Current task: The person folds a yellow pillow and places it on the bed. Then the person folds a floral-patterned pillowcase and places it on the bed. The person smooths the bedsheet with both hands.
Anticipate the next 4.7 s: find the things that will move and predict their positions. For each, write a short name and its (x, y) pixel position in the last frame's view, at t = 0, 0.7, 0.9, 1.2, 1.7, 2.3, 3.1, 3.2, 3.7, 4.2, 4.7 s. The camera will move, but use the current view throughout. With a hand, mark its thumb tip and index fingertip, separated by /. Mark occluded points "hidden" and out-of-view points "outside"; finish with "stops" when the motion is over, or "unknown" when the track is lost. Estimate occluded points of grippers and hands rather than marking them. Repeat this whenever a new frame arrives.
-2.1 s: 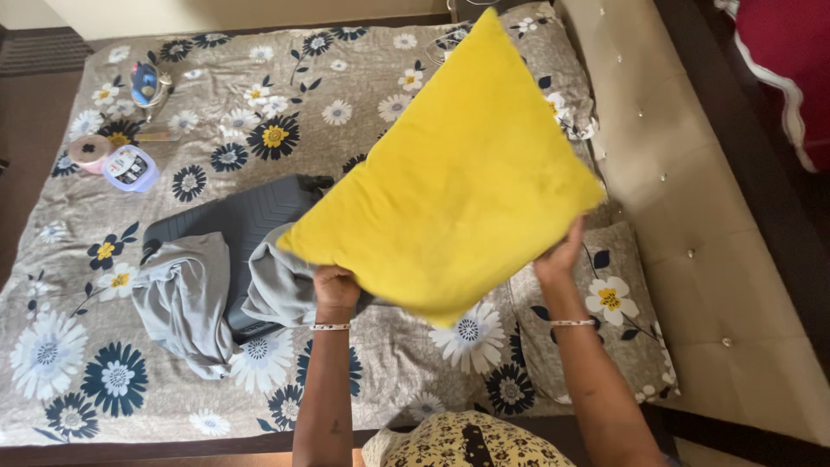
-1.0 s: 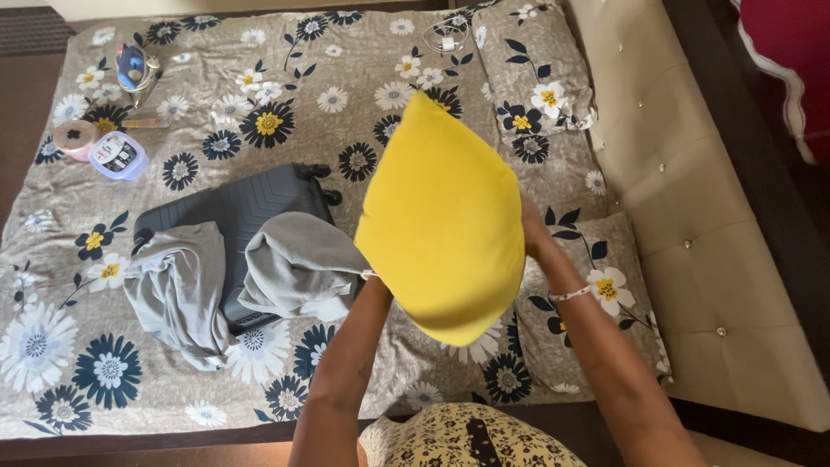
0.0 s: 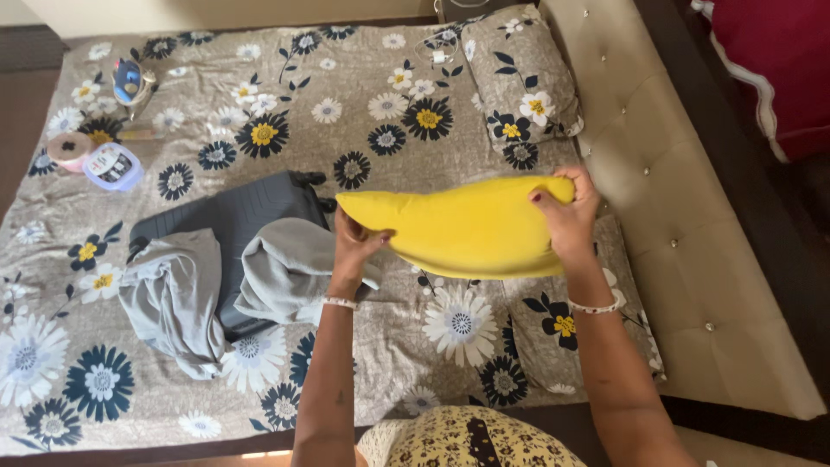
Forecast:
yellow pillow: (460, 228) (434, 218) (418, 208) (427, 183) (441, 225) (435, 263) (520, 194) (518, 211) (491, 252) (479, 248) (453, 237)
left hand: (381, 238)/(355, 205) (337, 226)/(328, 221) (305, 233)/(305, 222) (292, 237)/(304, 221) (314, 251)/(331, 234) (410, 231)/(431, 226) (397, 228)/(401, 227) (398, 237)/(401, 235) (419, 283)/(412, 281) (428, 280)/(419, 267) (426, 262)/(431, 210)
right hand: (537, 189)/(555, 177) (567, 206)/(576, 202) (529, 226)/(521, 228) (577, 199)/(556, 187) (596, 181)/(557, 155) (474, 240)/(457, 240) (516, 207)/(544, 202) (492, 238)/(502, 234) (480, 296)/(484, 278) (518, 267)/(528, 254) (481, 257)/(474, 224)

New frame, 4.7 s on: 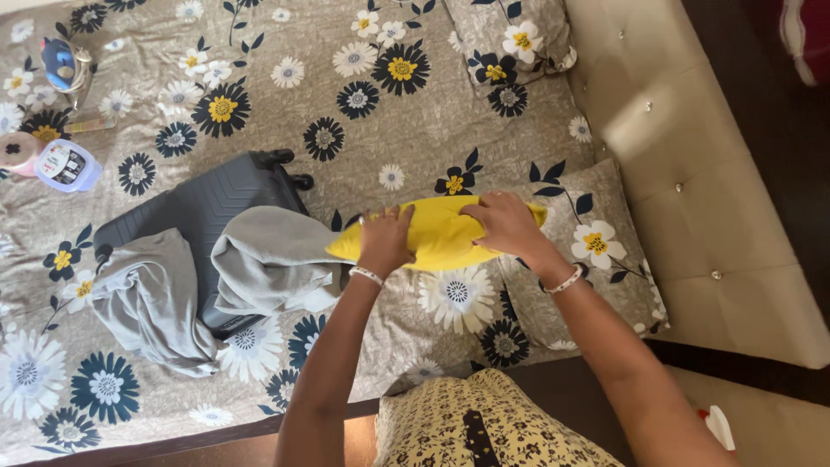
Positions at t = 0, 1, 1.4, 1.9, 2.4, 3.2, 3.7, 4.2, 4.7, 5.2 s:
yellow pillow: (441, 231) (438, 197) (436, 185) (437, 183) (439, 186) (449, 244) (490, 208) (459, 240) (450, 272) (434, 276)
left hand: (416, 261)/(413, 203) (413, 216)/(425, 166) (422, 205)/(425, 154) (431, 179)/(423, 137) (428, 193)/(423, 151) (446, 266)/(454, 238) (421, 229)/(413, 203) (420, 242)/(430, 193) (424, 277)/(443, 230) (409, 297)/(426, 245)
right hand: (474, 250)/(462, 215) (467, 212)/(448, 163) (457, 201)/(446, 153) (453, 176)/(450, 140) (455, 186)/(451, 151) (475, 262)/(464, 229) (559, 232)/(591, 148) (479, 255)/(476, 210) (461, 293)/(467, 242) (445, 302)/(448, 255)

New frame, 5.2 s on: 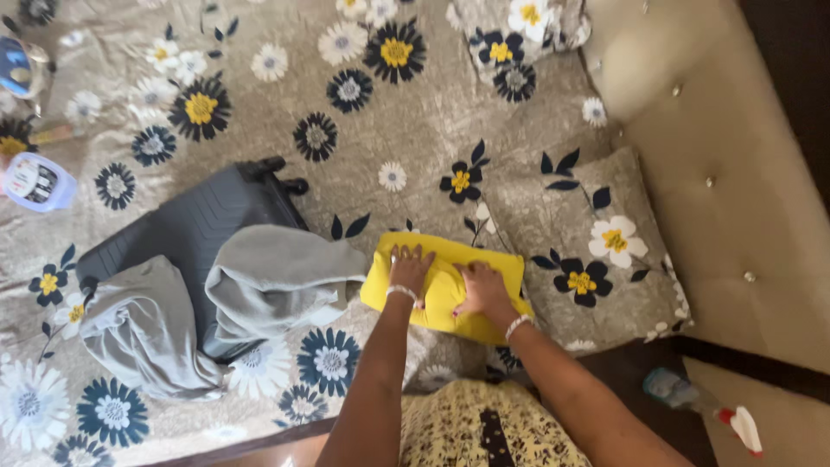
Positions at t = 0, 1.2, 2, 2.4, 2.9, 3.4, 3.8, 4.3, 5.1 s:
yellow pillow: (444, 285) (451, 292) (684, 187) (562, 236) (450, 260) (428, 228) (413, 209) (420, 281) (466, 253)
left hand: (417, 307)/(433, 250) (426, 326)/(442, 297) (284, 224)/(280, 201) (341, 232)/(358, 207) (371, 256)/(419, 240) (345, 291)/(358, 271) (365, 291)/(374, 267) (335, 315)/(358, 296) (379, 262)/(380, 234)
right hand: (456, 314)/(457, 263) (458, 346)/(462, 310) (606, 304)/(629, 283) (569, 328)/(579, 311) (453, 402)/(451, 361) (584, 380)/(594, 365) (597, 358)/(691, 336) (515, 302)/(532, 273) (485, 386)/(506, 367)

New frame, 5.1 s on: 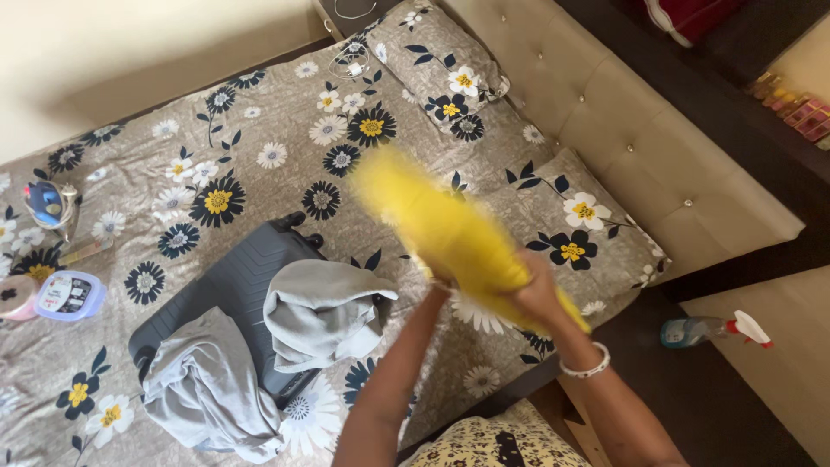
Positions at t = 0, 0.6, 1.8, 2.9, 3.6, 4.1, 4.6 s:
yellow pillow: (454, 240) (504, 220) (532, 71) (536, 91) (552, 100) stops
floral-patterned pillow: (437, 62) (437, 62) (437, 62) (437, 62) (437, 62) (419, 45) (406, 40)
left hand: (390, 250)/(385, 230) (401, 240)/(399, 232) (438, 242)/(429, 236) (445, 237)/(414, 221) (440, 234)/(396, 211) (442, 226)/(397, 209) (439, 226)/(396, 206)
right hand: (495, 268)/(504, 246) (503, 258)/(517, 239) (562, 53)/(576, 35) (541, 129)/(548, 101) (459, 145)/(464, 139) (440, 106)/(440, 116) (403, 104)/(405, 109)

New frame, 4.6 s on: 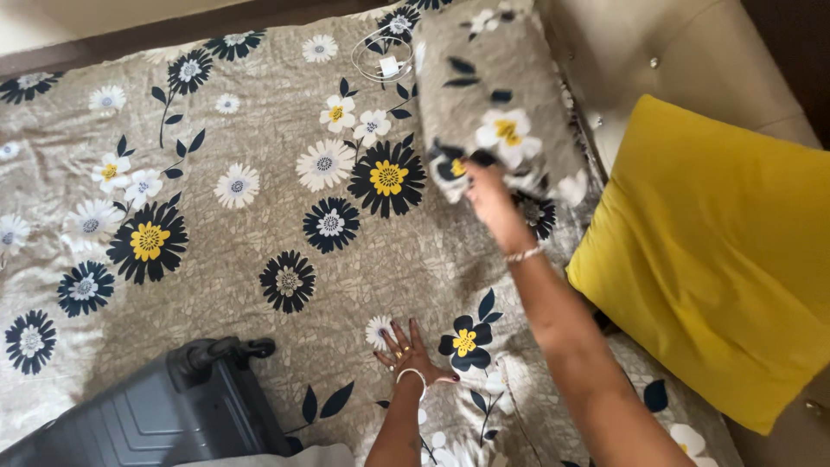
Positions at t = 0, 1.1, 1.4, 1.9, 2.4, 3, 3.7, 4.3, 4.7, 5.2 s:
floral-patterned pillow: (499, 104) outside outside outside outside outside outside outside outside outside
left hand: (458, 382)/(409, 318) (396, 403)/(399, 389) outside outside outside outside outside outside outside outside/(448, 442)
right hand: (464, 166)/(466, 172) outside outside outside outside outside outside outside outside outside/(474, 444)

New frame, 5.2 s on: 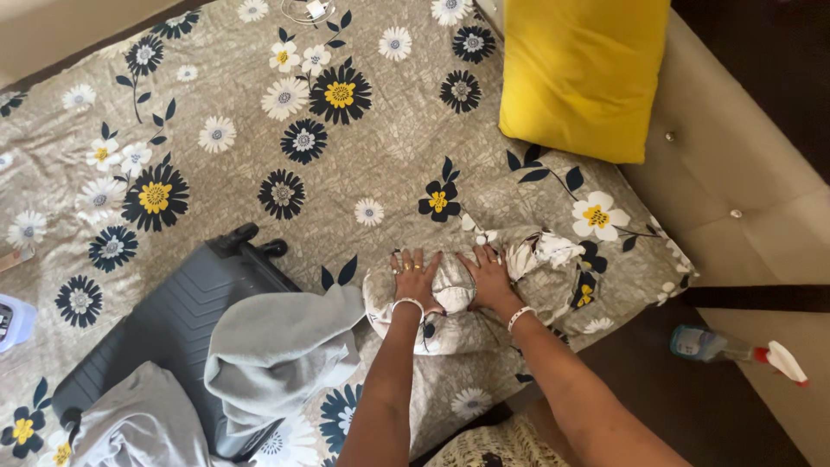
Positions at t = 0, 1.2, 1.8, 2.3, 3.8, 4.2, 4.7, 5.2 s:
floral-patterned pillow: (469, 285) (535, 277) (509, 272) (509, 291) (538, 307) (503, 295) (492, 289) (481, 284)
left hand: (442, 315)/(437, 253) (472, 349)/(473, 324) (466, 302)/(455, 238) (478, 338)/(471, 277) (483, 324)/(494, 313) (461, 360)/(460, 331) (448, 314)/(426, 250) (446, 331)/(431, 267)
right hand: (468, 311)/(458, 254) (549, 327)/(535, 316) (511, 281)/(508, 222) (507, 314)/(512, 267) (580, 307)/(566, 283) (537, 343)/(520, 315) (503, 300)/(501, 240) (488, 308)/(489, 256)

